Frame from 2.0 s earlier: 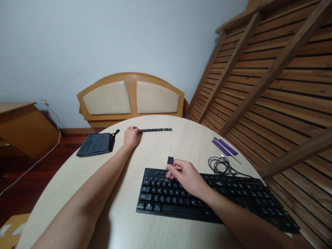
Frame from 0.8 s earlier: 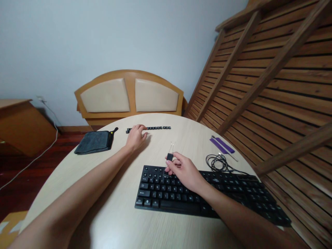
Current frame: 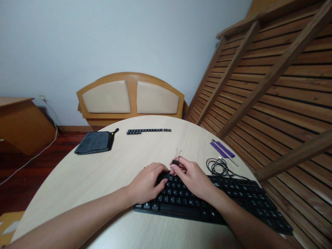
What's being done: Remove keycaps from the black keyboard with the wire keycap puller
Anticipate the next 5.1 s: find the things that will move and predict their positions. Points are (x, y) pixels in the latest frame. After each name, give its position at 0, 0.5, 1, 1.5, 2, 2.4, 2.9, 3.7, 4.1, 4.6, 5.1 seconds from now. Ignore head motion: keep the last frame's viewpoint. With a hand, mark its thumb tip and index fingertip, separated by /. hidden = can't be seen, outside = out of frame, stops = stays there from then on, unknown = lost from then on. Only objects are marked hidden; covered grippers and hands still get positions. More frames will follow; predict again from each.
wire keycap puller with black grip: (175, 163) (175, 162) (172, 170) (173, 166) (175, 160) stops
black keycap: hidden hidden hidden hidden (168, 174) (168, 175) (169, 178) (152, 136) (142, 132) stops
left hand: (166, 180)/(171, 173) (166, 180)/(171, 174) (165, 181)/(170, 175) (166, 181)/(171, 175) (166, 177)/(167, 173) (166, 178)/(167, 170) (168, 180)/(172, 176) (151, 138)/(153, 136) (145, 132)/(145, 131) (143, 133)/(143, 131) (142, 133)/(143, 131)
right hand: (172, 165)/(171, 169) (171, 165)/(171, 169) (169, 172)/(172, 178) (172, 168)/(175, 176) (171, 162)/(172, 169) (172, 162)/(171, 169) stops

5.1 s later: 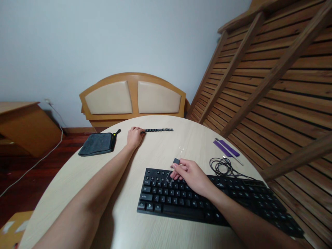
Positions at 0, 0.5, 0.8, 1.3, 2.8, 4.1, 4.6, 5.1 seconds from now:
wire keycap puller with black grip: (176, 162) (176, 162) (176, 162) (176, 162) (177, 163) (174, 173) (177, 168) (176, 166)
black wired keyboard: (215, 199) (215, 199) (215, 199) (215, 199) (206, 200) stops
left hand: (144, 134)/(145, 132) (144, 134)/(145, 132) (144, 134)/(145, 132) (151, 136)/(152, 134) (169, 186)/(171, 175) stops
right hand: (171, 163)/(172, 171) (172, 164)/(171, 171) (171, 164)/(172, 172) (172, 164)/(173, 171) (174, 165)/(173, 168) (172, 178)/(173, 181) (174, 172)/(177, 176) (174, 170)/(177, 177)

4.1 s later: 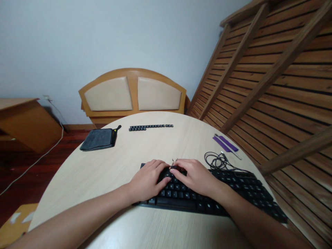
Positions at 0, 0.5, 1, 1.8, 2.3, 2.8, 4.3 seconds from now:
wire keycap puller with black grip: (174, 167) (177, 161) (176, 160) (177, 158) (177, 156) (177, 156) (175, 158)
black keycap: hidden hidden hidden (170, 170) (170, 171) (170, 172) (156, 130)
left hand: (170, 178)/(171, 169) (169, 178)/(171, 169) (169, 178)/(172, 168) (168, 174)/(168, 170) (168, 176)/(170, 168) (168, 175)/(172, 170) (156, 132)/(158, 130)
right hand: (172, 171)/(173, 174) (174, 165)/(177, 169) (174, 163)/(177, 170) (173, 160)/(172, 166) (173, 159)/(171, 167) (172, 159)/(170, 164) (170, 160)/(170, 169)

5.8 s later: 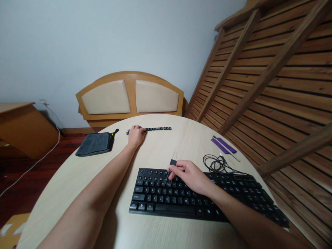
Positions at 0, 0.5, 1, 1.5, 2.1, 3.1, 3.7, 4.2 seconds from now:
wire keycap puller with black grip: (173, 163) (173, 163) (174, 163) (181, 160) (172, 164) (165, 172) (171, 162) (170, 161)
black wired keyboard: (203, 195) (203, 195) (203, 195) (202, 195) (191, 197) stops
left hand: (145, 132)/(146, 131) (145, 132)/(146, 131) (153, 136)/(154, 133) (171, 179)/(172, 172) (160, 182)/(166, 176) (161, 182)/(164, 176) (163, 183)/(164, 177) (161, 179)/(163, 175)
right hand: (168, 166)/(168, 176) (168, 166)/(168, 176) (170, 166)/(171, 176) (176, 163)/(175, 164) (167, 167)/(165, 168) (164, 177)/(167, 180) (167, 166)/(169, 172) (165, 165)/(164, 172)

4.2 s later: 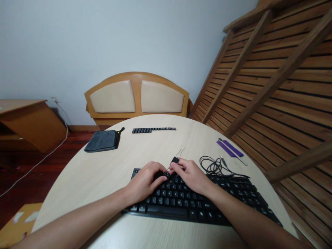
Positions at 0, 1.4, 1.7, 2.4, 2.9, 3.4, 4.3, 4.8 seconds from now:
black keycap: (167, 174) (165, 155) (159, 130) (152, 131) stops
left hand: (166, 178)/(168, 174) (164, 157)/(167, 153) (158, 132)/(160, 130) (154, 131)/(155, 130) (153, 132)/(154, 130) (153, 132)/(154, 130) (172, 179)/(176, 171) (173, 172)/(170, 174)
right hand: (171, 164)/(169, 171) (170, 161)/(169, 170) (169, 162)/(169, 170) (170, 163)/(169, 171) (170, 164)/(169, 171) (170, 163)/(169, 171) (177, 166)/(177, 169) (184, 191)/(175, 166)

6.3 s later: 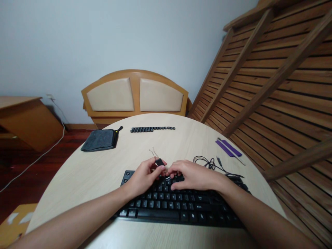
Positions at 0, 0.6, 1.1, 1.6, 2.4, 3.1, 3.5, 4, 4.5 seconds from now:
wire keycap puller with black grip: (159, 163) (163, 164) (166, 168) (166, 179) (161, 161) (158, 159) stops
black keycap: (169, 181) (169, 181) (169, 181) (168, 179) (167, 175) (164, 174) (165, 174) (163, 131) (156, 130)
left hand: (166, 167)/(166, 168) (167, 169)/(164, 175) (168, 173)/(163, 180) (171, 182)/(168, 185) (165, 166)/(164, 171) (163, 164)/(160, 169) stops
right hand: (172, 190)/(167, 179) (174, 187)/(170, 180) (173, 186)/(170, 182) (173, 185)/(171, 182) (168, 180)/(166, 177) (165, 178)/(162, 173) (164, 181)/(163, 175) (162, 136)/(162, 132) (157, 133)/(156, 131)

